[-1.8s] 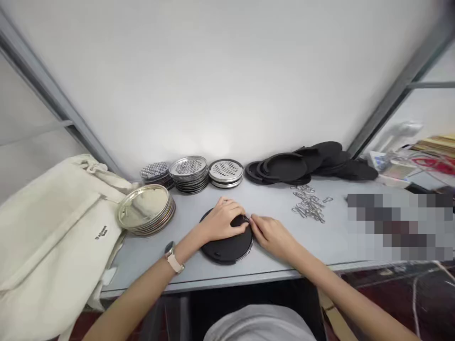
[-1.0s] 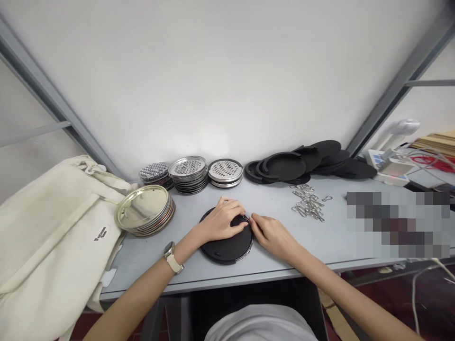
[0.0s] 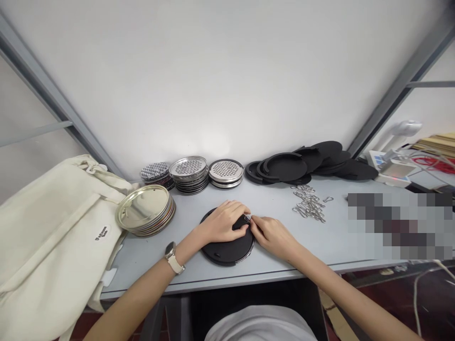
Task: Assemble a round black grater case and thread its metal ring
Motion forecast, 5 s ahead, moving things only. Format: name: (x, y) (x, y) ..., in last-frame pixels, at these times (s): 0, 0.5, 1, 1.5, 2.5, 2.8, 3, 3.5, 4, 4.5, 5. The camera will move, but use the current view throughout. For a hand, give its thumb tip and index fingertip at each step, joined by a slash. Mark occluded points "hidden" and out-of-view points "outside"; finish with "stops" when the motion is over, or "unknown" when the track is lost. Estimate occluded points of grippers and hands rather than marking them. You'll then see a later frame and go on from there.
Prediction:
right hand: (251, 223)/(255, 232) (252, 222)/(255, 233) (253, 223)/(253, 226) (252, 222)/(252, 227) (252, 223)/(250, 225) (252, 222)/(251, 226) (253, 223)/(252, 226) (252, 224)/(251, 226) (252, 223)/(253, 229) (253, 221)/(254, 228) (255, 218)/(254, 223)

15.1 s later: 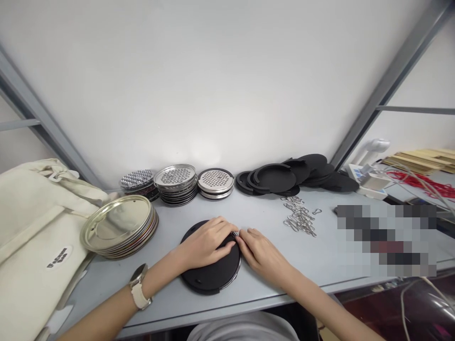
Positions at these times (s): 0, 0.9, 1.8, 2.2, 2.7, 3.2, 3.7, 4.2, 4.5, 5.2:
left hand: (233, 243)/(239, 236) (234, 244)/(238, 237) (234, 244)/(241, 236) (234, 239)/(237, 236) (226, 227)/(222, 236) (226, 229)/(221, 238) (227, 229)/(217, 235) (225, 229)/(226, 233) (223, 230)/(221, 237) (222, 228)/(221, 232)

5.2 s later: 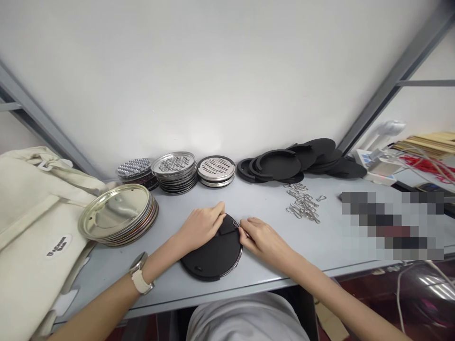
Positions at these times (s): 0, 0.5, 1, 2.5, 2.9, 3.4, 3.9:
left hand: (223, 215)/(222, 219) (224, 214)/(224, 217) (223, 213)/(222, 215) (213, 216)/(213, 227) (214, 218)/(214, 230) (218, 215)/(219, 223) (216, 215)/(217, 223)

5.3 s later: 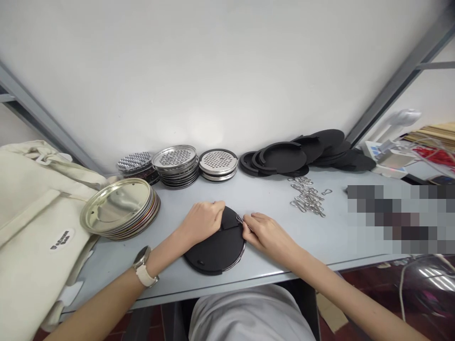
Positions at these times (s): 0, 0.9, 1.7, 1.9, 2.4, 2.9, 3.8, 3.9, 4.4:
left hand: (218, 209)/(219, 217) (218, 211)/(218, 217) (219, 209)/(219, 217) (220, 207)/(221, 216) (219, 210)/(219, 218) (219, 211)/(220, 219) (235, 228)/(224, 226) (235, 229)/(224, 225) (235, 227)/(232, 218)

